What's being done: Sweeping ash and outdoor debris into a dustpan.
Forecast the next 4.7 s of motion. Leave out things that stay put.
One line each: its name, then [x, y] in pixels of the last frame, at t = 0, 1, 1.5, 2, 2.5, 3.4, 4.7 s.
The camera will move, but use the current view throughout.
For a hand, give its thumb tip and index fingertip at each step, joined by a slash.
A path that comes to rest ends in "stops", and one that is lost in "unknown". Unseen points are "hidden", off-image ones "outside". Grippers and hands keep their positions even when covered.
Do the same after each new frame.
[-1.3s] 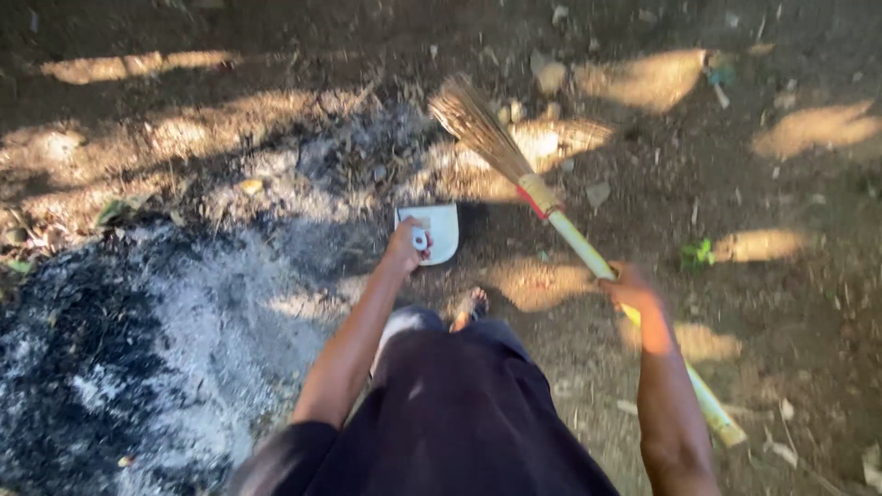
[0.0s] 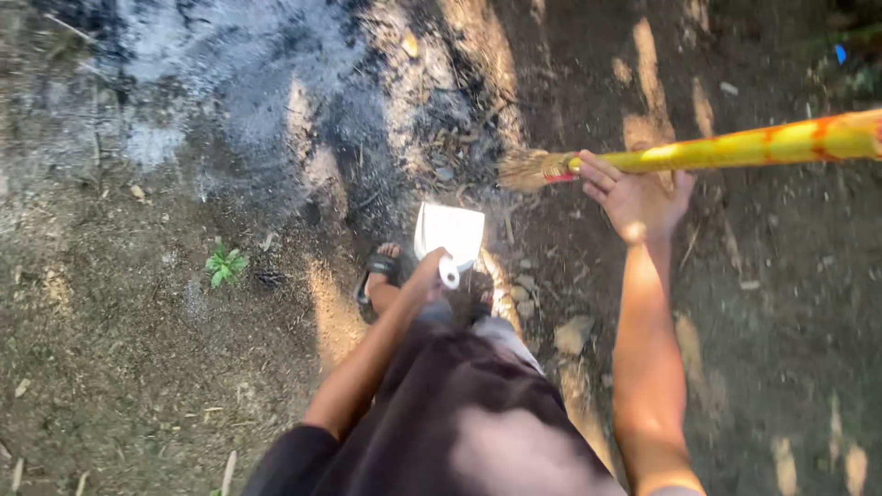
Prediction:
stick broom with yellow bamboo handle: [648, 158] [616, 162] [619, 161] [656, 182] [656, 184] [662, 184] [608, 59]
white long-handled dustpan: [449, 238] [457, 301] [458, 302] [469, 294] [467, 289] [471, 279] [452, 233]
left hand: [451, 250]/[460, 259] [465, 315]/[473, 317] [452, 320]/[458, 317] [489, 305]/[498, 304] [485, 302]/[482, 300] [491, 289]/[491, 287] [471, 224]/[474, 226]
right hand: [680, 163]/[630, 144] [587, 165]/[579, 170] [589, 167]/[592, 165] [625, 181]/[631, 185] [626, 183]/[629, 187] [631, 189]/[636, 189] [594, 39]/[608, 46]

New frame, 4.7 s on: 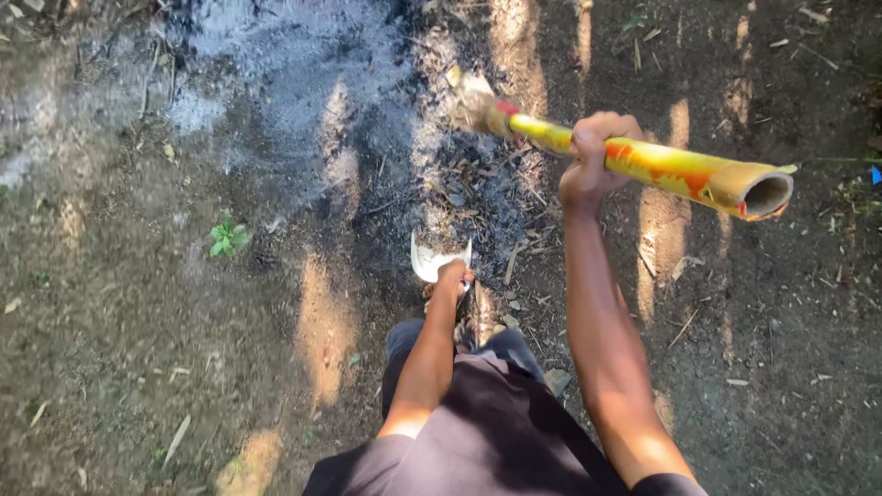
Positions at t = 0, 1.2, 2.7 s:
stick broom with yellow bamboo handle: [595, 147] [541, 75] outside
white long-handled dustpan: [441, 262] [445, 215] [427, 139]
left hand: [462, 258]/[464, 261] [452, 204]/[451, 206] [442, 134]/[442, 134]
right hand: [586, 126]/[597, 136] [528, 69]/[538, 74] outside

